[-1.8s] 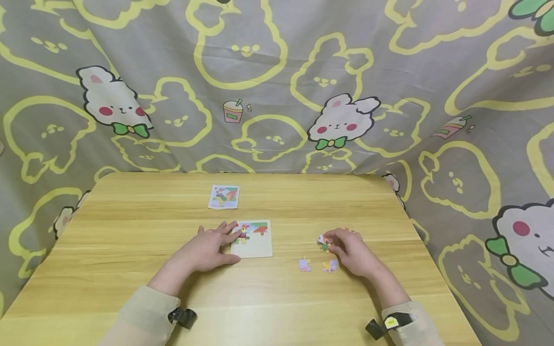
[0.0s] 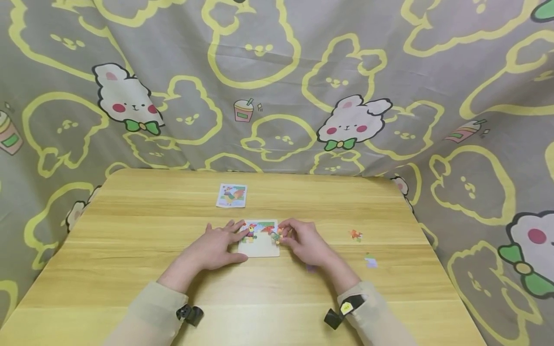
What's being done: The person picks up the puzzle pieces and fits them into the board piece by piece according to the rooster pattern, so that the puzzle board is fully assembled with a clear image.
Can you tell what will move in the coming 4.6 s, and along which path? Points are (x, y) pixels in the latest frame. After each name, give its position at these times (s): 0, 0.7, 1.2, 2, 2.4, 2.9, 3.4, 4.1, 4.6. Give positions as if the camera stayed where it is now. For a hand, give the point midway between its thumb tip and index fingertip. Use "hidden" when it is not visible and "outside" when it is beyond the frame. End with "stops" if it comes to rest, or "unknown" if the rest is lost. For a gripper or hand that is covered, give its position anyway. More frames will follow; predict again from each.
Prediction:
green multicolored puzzle piece: (277, 235) (260, 235) stops
right hand: (279, 236) (263, 237) (260, 239) (259, 238) (257, 238) (257, 238) (285, 238) (333, 236) (356, 234)

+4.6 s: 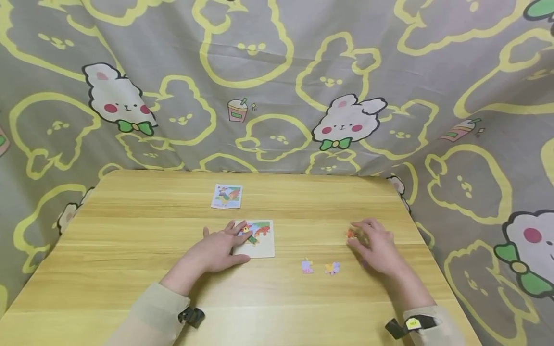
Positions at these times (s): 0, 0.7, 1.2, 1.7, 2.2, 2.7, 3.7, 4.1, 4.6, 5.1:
orange puzzle piece: (351, 235) (351, 233) (347, 232) (344, 232) (323, 230) (299, 232) (265, 235) stops
right hand: (351, 234) (356, 236) (352, 234) (349, 234) (328, 233) (301, 235) (267, 238) stops

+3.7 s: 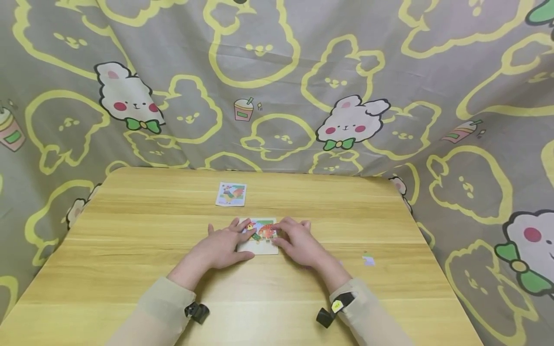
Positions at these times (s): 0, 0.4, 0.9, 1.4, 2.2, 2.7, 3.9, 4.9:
right hand: (271, 235) (268, 235) (268, 234) (270, 235) (270, 236) (278, 235) (312, 267) (310, 267)

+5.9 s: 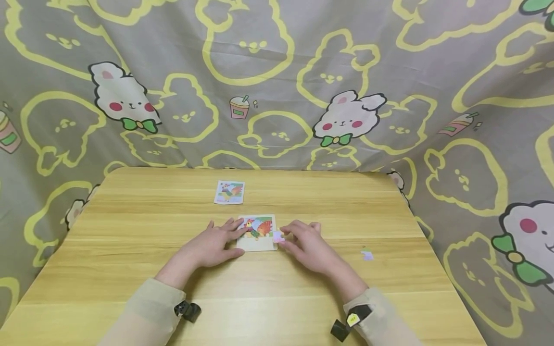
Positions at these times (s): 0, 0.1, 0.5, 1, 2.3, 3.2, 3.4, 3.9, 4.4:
lavender corner puzzle piece: (279, 237) (275, 237) (263, 239) (251, 241) (245, 244) stops
right hand: (280, 239) (277, 239) (264, 241) (252, 243) (247, 244) stops

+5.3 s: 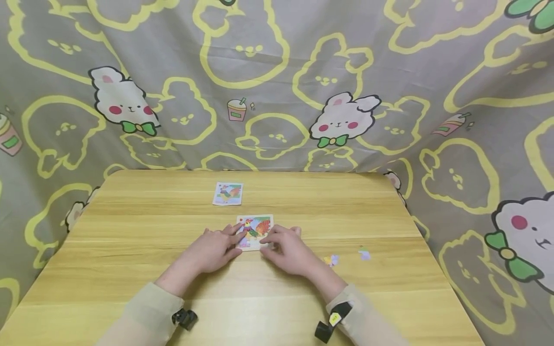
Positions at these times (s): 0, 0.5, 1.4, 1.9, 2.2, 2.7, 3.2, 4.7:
yellow and purple puzzle piece: (332, 260) (331, 261) (331, 261) (332, 262) (329, 260) (326, 255) (320, 249) (271, 239)
right hand: (260, 249) (300, 249) (331, 263) (331, 264) (329, 263) (327, 259) (321, 252) (271, 242)

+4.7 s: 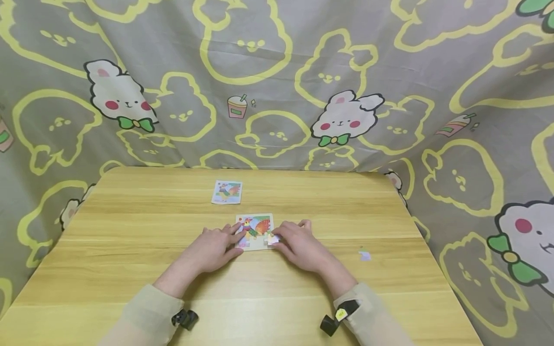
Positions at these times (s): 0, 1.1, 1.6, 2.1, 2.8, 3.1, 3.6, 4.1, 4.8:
yellow and purple puzzle piece: (271, 239) (252, 239) (252, 239) (255, 240) stops
right hand: (271, 242) (253, 242) (254, 241) (253, 241) (256, 242) (256, 243) (257, 242) (267, 245) (327, 247)

